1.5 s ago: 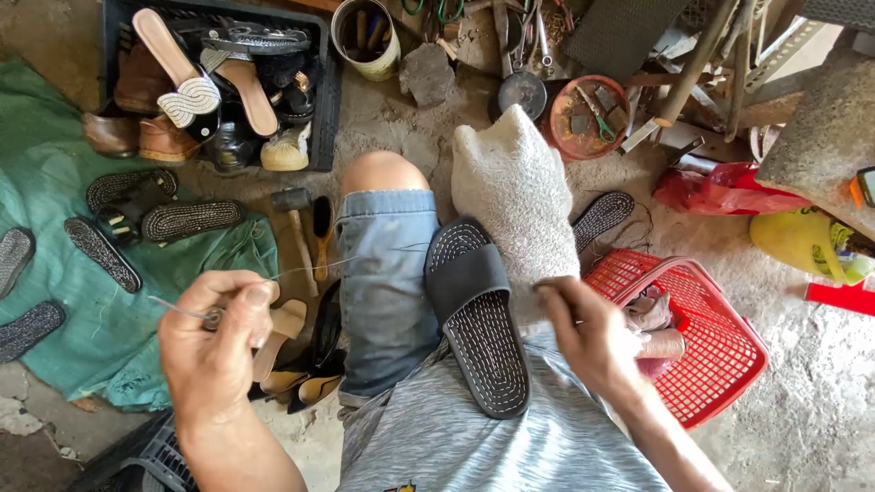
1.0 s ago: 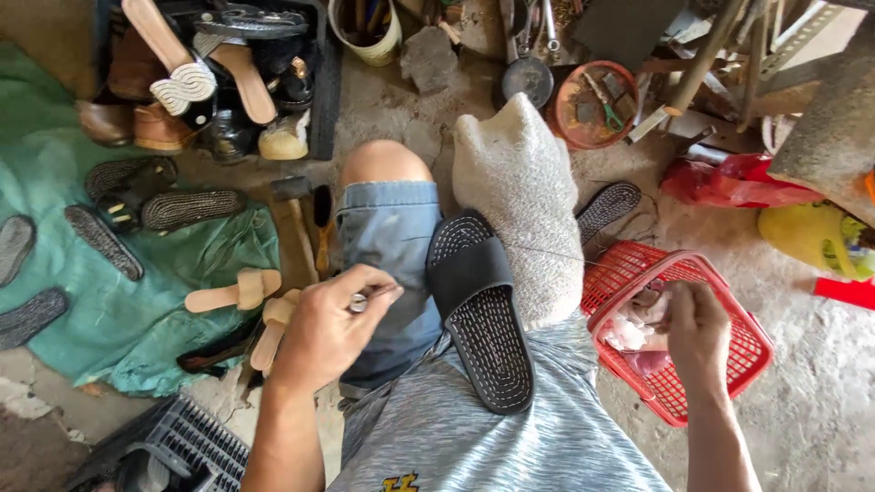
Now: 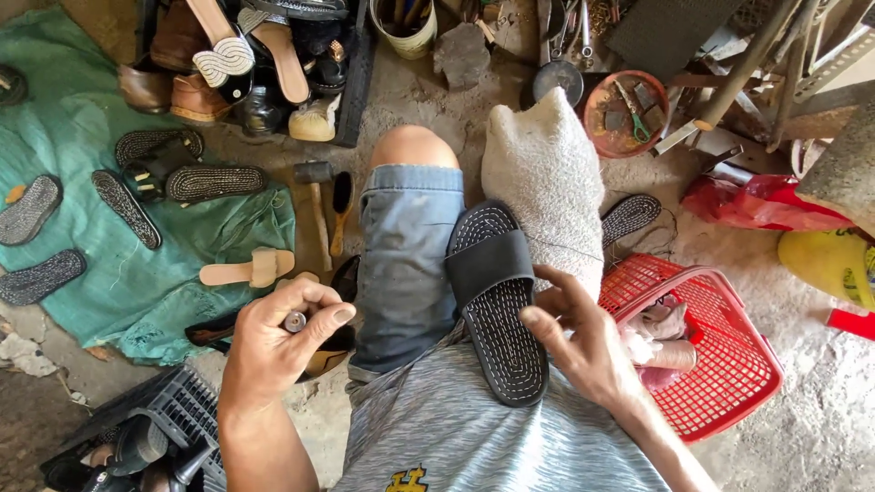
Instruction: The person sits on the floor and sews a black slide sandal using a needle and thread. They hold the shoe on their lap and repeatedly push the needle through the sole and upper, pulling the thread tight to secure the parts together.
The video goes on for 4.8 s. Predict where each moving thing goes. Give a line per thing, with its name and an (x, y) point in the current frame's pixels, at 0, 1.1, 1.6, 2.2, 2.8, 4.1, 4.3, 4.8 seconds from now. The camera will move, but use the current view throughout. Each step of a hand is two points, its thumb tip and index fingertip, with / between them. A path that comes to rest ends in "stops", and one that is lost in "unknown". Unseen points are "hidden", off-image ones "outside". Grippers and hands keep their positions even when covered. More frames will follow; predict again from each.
black slide sandal: (498, 301) (462, 342) (460, 342) (445, 314) (454, 253) (477, 264) (475, 260) (476, 257)
wooden-handled sewing awl: (294, 323) (369, 359) (370, 355) (340, 315) hidden (447, 269) stops
black sewing thread: (569, 250) (569, 250) (569, 250) (566, 245) (573, 327) hidden hidden hidden
left hand: (352, 308)/(347, 310) (426, 337)/(439, 315) (428, 333)/(441, 311) (384, 296)/(391, 277) (402, 308)/(391, 293) (424, 307)/(451, 280) (414, 310)/(441, 282) (409, 313)/(443, 281)
right hand: (524, 311)/(535, 271) (501, 317)/(479, 280) (493, 314)/(471, 282) (767, 212)/(748, 225) (619, 291)/(612, 308) (486, 307)/(491, 295) (483, 305)/(488, 287) (483, 301)/(489, 284)

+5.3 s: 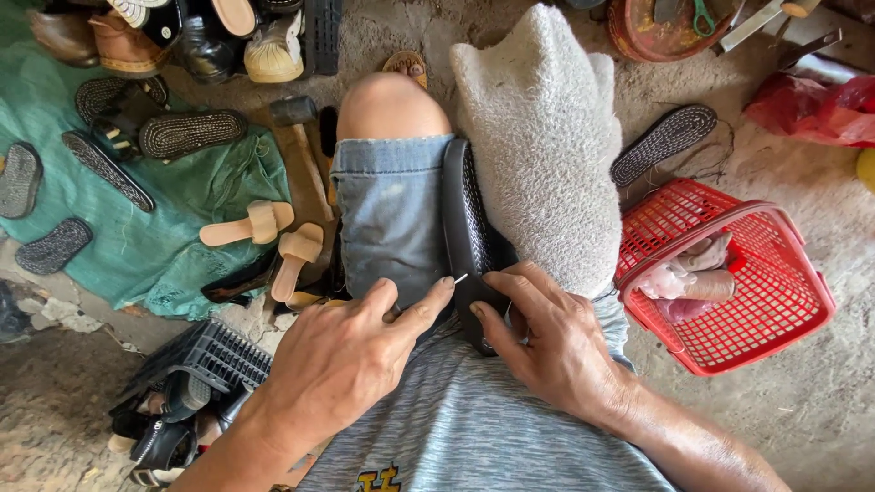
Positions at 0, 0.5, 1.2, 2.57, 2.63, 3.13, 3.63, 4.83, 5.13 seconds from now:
black slide sandal: (469, 246) (470, 245) (463, 261) (463, 261) (463, 261) (463, 261) (463, 261) (497, 296) (495, 285)
wooden-handled sewing awl: (435, 292) (415, 333) (365, 436) (365, 436) (365, 436) (365, 436) (365, 436) (433, 413) (426, 397)
black sewing thread: hidden hidden (571, 419) (526, 357) (534, 406) (517, 409) hidden (596, 311) (596, 311)
left hand: (409, 326)/(454, 283) (415, 295)/(460, 267) (520, 410)/(547, 393) (485, 378)/(487, 368) (503, 398)/(507, 384) (381, 291)/(393, 279) (415, 301)/(401, 277) (432, 338)/(454, 305) (427, 321)/(451, 293)
right hand: (479, 312)/(485, 279) (472, 312)/(483, 278) (721, 377)/(690, 349) (679, 294)/(689, 267) (626, 339)/(632, 285) (795, 437)/(757, 417) unknown

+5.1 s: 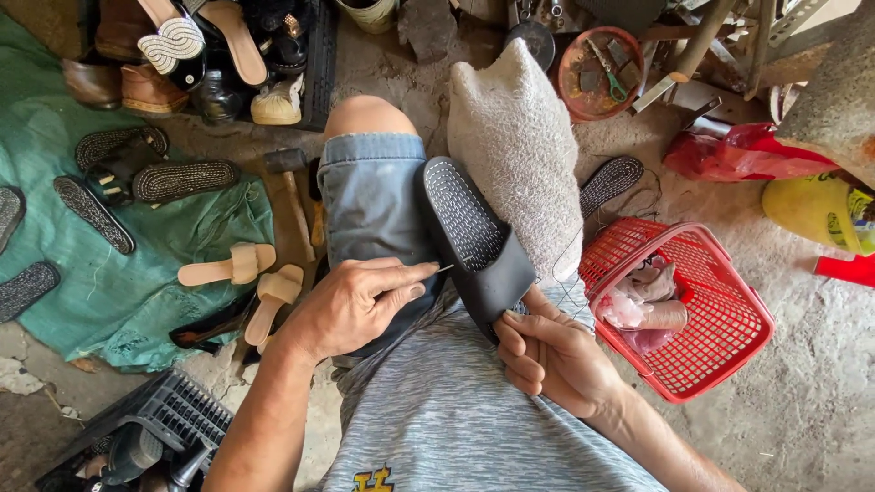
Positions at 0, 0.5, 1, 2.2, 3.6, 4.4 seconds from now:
black slide sandal: (477, 246) (474, 242) (481, 259) (468, 242) (454, 236) (454, 236)
wooden-handled sewing awl: (429, 275) (419, 259) (427, 263) (443, 207) (388, 132) (416, 222)
black sewing thread: (563, 271) (563, 271) (563, 271) hidden (479, 215) (486, 262)
left hand: (418, 292)/(439, 266) (418, 277)/(437, 259) (419, 288)/(440, 275) (439, 268)/(443, 255) (414, 206)/(402, 209) (423, 272)/(421, 260)
right hand: (511, 321)/(528, 317) (502, 323)/(495, 296) (545, 343)/(515, 310) (503, 276)/(471, 245) (489, 242)/(476, 231) (472, 253)/(464, 248)

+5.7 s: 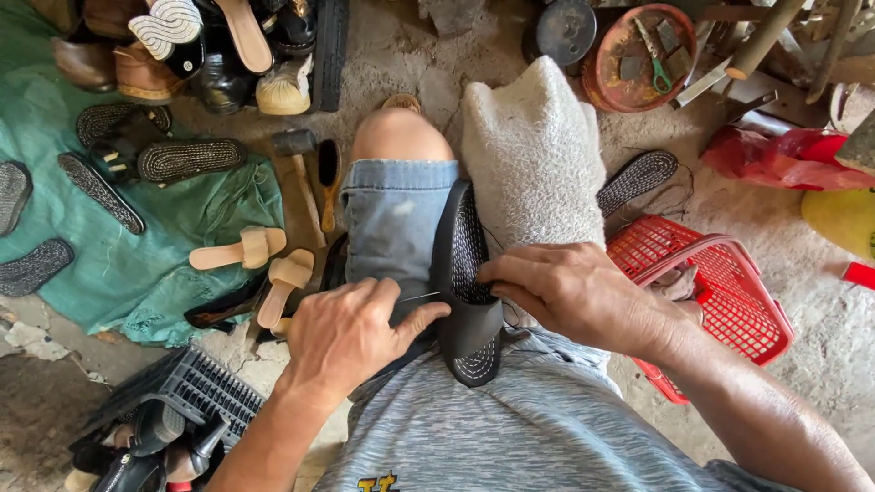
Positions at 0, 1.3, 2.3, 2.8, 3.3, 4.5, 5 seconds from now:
wooden-handled sewing awl: (405, 302) (388, 298) (423, 291) (411, 292) (422, 297) (404, 288) (421, 296)
black sewing thread: (511, 309) hidden hidden (604, 272) stops
left hand: (444, 314)/(383, 314) (392, 302)/(360, 310) (441, 301)/(410, 297) (427, 301)/(391, 301) (389, 320)/(428, 286) (430, 302)/(382, 303) (389, 325)/(425, 284)
right hand: (491, 284)/(493, 288) (529, 294)/(457, 268) (523, 298)/(451, 271) (511, 298)/(441, 271) (500, 325)/(501, 294) (469, 320)/(439, 272) (474, 331)/(472, 303)

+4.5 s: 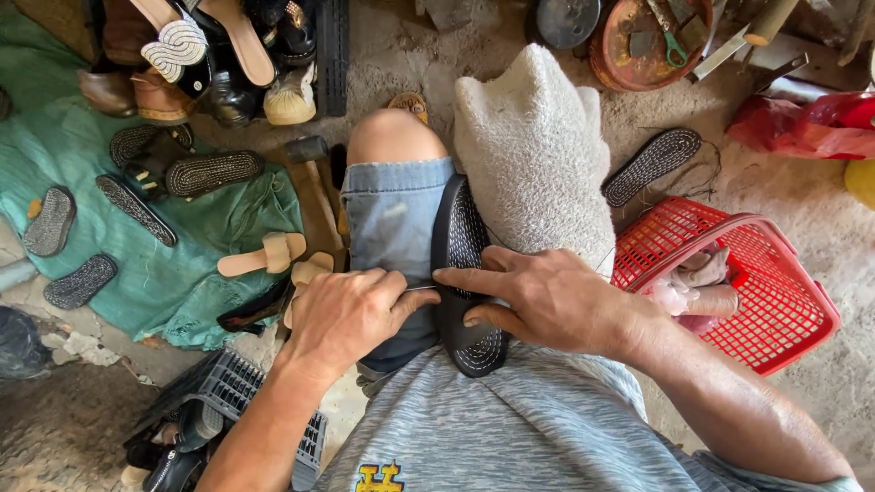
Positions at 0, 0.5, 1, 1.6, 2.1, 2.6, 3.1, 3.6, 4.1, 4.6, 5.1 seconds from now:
wooden-handled sewing awl: (407, 288) (422, 296) (438, 289) (416, 296) (418, 289) (406, 299) (415, 298) (421, 298) (433, 296) (434, 290) (333, 308)
black sewing thread: (599, 262) (599, 262) (599, 262) (514, 253) (542, 252) (504, 249) (488, 269) (491, 274) (513, 273) (518, 254) (425, 281)
left hand: (434, 300)/(387, 304) (392, 325)/(426, 284) (424, 308)/(444, 274) (418, 315)/(414, 299) (392, 293)/(405, 301) (408, 312)/(404, 290) (421, 309)/(412, 298) (428, 304)/(420, 294) (415, 315)/(428, 282) (448, 300)/(425, 291) (372, 305)/(330, 311)
right hand: (469, 317)/(440, 270) (474, 328)/(472, 300) (482, 325)/(480, 289) (544, 262)/(539, 252) (646, 193)/(643, 208) (533, 271)/(513, 255) (495, 272)/(490, 264) (498, 279)/(491, 279) (513, 279)/(503, 276) (518, 292)/(491, 277) (538, 292)/(523, 255)

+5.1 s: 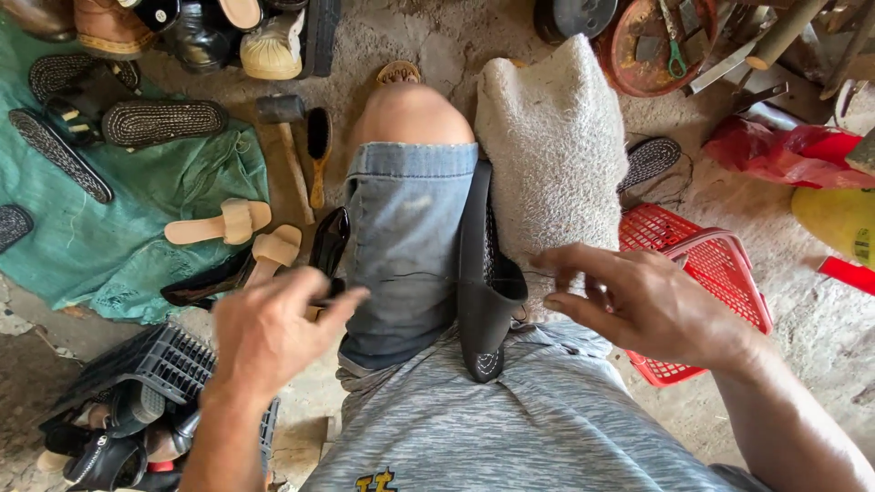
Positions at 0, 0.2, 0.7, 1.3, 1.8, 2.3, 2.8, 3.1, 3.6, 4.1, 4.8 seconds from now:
black slide sandal: (485, 272) (485, 272) (485, 272) (485, 272) (485, 272) (472, 270) (481, 263) (478, 263) (476, 257) stops
wooden-handled sewing awl: (321, 301) (370, 336) (295, 327) (203, 316) (208, 347) hidden hidden hidden (424, 315) (441, 303) (427, 292)
black sewing thread: (421, 276) (418, 268) (413, 272) (439, 264) (430, 266) (409, 273) stops
left hand: (365, 300)/(317, 302) (418, 322)/(410, 270) (299, 299)/(312, 315) (279, 295)/(283, 286) (247, 320)/(256, 320) outside (259, 340)/(265, 330) (351, 351)/(354, 324) (405, 337)/(432, 304) (415, 338)/(450, 298) (410, 301)/(436, 279)
right hand: (556, 304)/(541, 263) (613, 298)/(600, 264) (610, 304)/(604, 271) (768, 230)/(775, 256) (594, 289)/(598, 250) (488, 336)/(500, 299) (490, 336)/(502, 298) (476, 325)/(489, 294) (476, 317)/(485, 311) (477, 319)/(488, 309) (487, 321)/(485, 282)

